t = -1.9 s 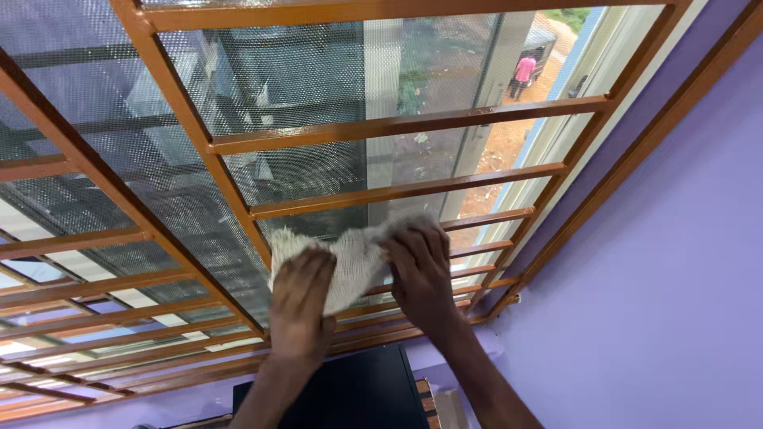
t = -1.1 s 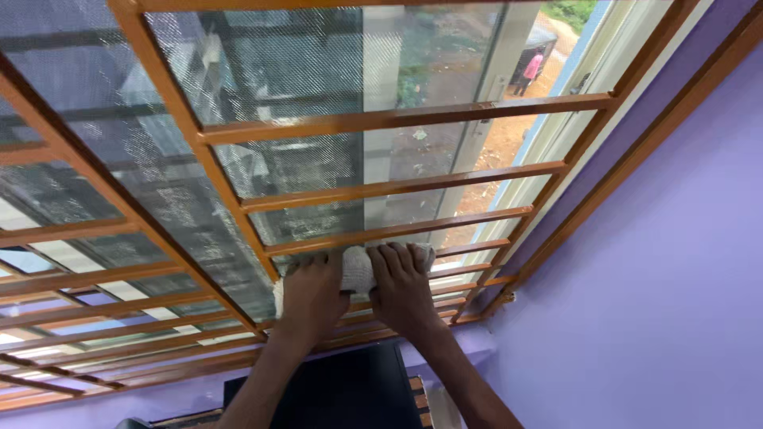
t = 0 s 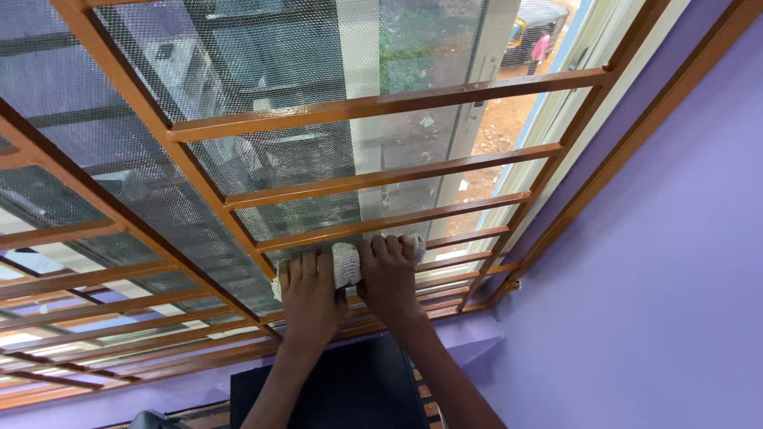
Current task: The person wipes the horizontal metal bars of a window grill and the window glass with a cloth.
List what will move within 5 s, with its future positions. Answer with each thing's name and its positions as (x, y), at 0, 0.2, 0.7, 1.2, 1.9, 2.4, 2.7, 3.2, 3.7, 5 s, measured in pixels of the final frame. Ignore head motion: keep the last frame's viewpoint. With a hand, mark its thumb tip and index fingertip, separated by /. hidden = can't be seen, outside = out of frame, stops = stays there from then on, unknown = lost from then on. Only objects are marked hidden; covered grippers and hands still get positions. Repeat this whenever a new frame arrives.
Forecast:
white woven cloth: (346, 265) (341, 262) (421, 250) (421, 253) (416, 252) (405, 254) (344, 269) (365, 284) (379, 287) (379, 272)
left hand: (338, 288)/(327, 249) (337, 281)/(324, 264) (409, 259)/(399, 252) (403, 270)/(397, 251) (404, 263)/(398, 244) (386, 269)/(388, 244) (327, 294)/(332, 252) (349, 296)/(351, 266) (365, 300)/(361, 267) (371, 285)/(364, 262)
right hand: (364, 276)/(361, 249) (363, 272)/(358, 251) (452, 250)/(446, 236) (437, 255)/(443, 240) (429, 251)/(426, 234) (421, 252)/(422, 240) (362, 275)/(356, 247) (387, 291)/(374, 260) (401, 299)/(393, 263) (400, 271)/(400, 250)

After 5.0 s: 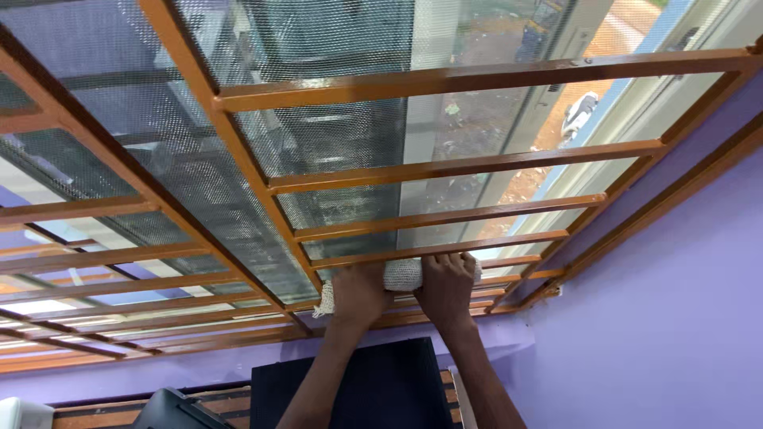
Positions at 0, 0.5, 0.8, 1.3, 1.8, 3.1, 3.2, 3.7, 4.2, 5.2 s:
white woven cloth: (402, 274) (404, 273) (407, 270) (477, 264) (404, 273) (423, 276) (401, 277) (388, 314) (360, 296) (474, 285)
left hand: (392, 286)/(386, 262) (403, 290)/(393, 250) (403, 283)/(392, 255) (466, 274)/(462, 263) (389, 294)/(381, 278) (406, 297)/(400, 274) (387, 299)/(383, 270) (368, 332)/(373, 299) (339, 312)/(342, 282) (460, 294)/(460, 280)
right hand: (424, 275)/(426, 253) (420, 274)/(427, 252) (427, 276)/(428, 253) (479, 263)/(487, 243) (430, 286)/(430, 254) (451, 285)/(450, 261) (425, 292)/(427, 264) (419, 325)/(402, 290) (378, 305)/(376, 273) (490, 281)/(491, 268)

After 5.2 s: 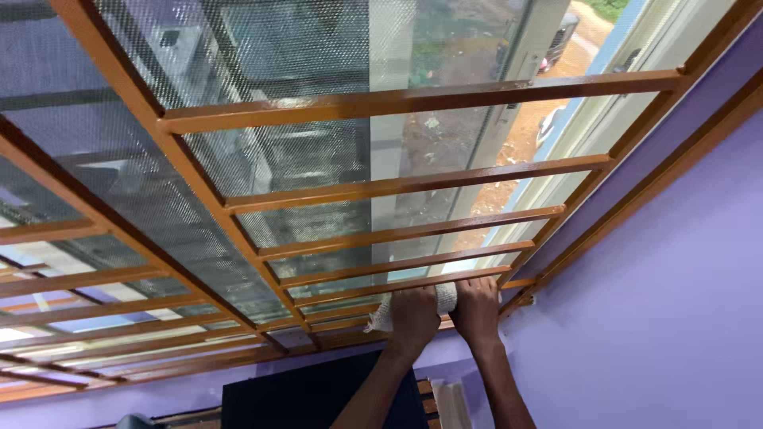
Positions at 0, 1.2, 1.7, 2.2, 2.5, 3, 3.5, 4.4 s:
white woven cloth: (441, 299) (377, 313) (413, 316) (339, 323) (326, 326) (343, 326) (416, 318) (342, 331)
left hand: (429, 309)/(428, 295) (360, 325)/(357, 310) (393, 333)/(392, 311) (330, 342)/(324, 309) (320, 343)/(310, 318) (328, 342)/(325, 314) (399, 332)/(398, 311) (330, 352)/(322, 324)
right hand: (456, 294)/(457, 282) (398, 322)/(397, 298) (436, 323)/(434, 298) (364, 332)/(367, 308) (348, 337)/(352, 308) (369, 338)/(368, 315) (437, 325)/(436, 299) (362, 341)/(366, 315)

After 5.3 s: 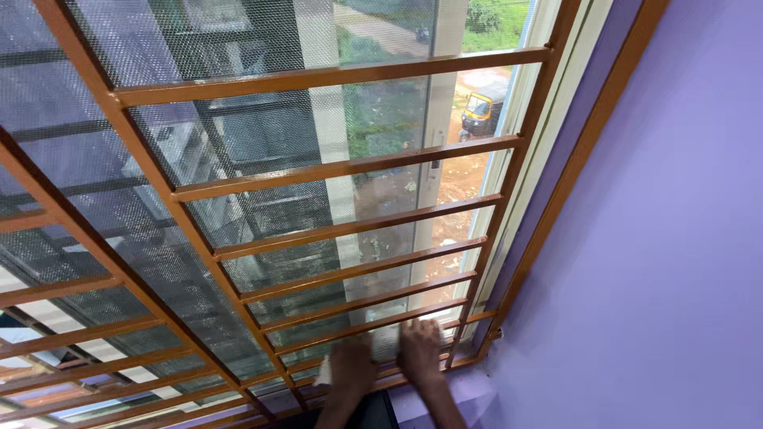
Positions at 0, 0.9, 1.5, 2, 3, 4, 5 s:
white woven cloth: (383, 343) (363, 366) (368, 359) (374, 350) (419, 328) (394, 336) (402, 344)
left hand: (375, 364)/(365, 340) (356, 383)/(352, 362) (357, 374)/(358, 360) (360, 361)/(360, 347) (409, 328)/(409, 315) (375, 324)/(372, 320) (381, 369)/(386, 326)
right hand: (408, 346)/(405, 324) (382, 377)/(378, 351) (392, 368)/(383, 348) (393, 349)/(376, 333) (439, 322)/(430, 311) (421, 321)/(418, 318) (421, 357)/(414, 313)

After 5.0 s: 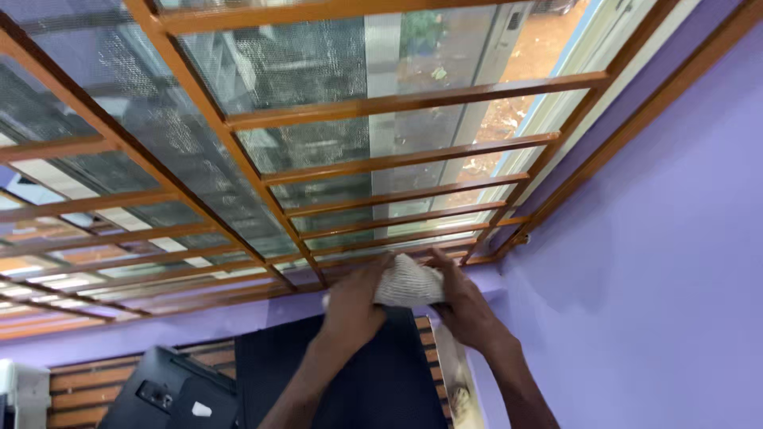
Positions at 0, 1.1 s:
white woven cloth: (407, 284) (382, 182)
left hand: (376, 309)/(390, 259) (362, 202)/(361, 159)
right hand: (429, 302)/(430, 249) (414, 189)/(412, 159)

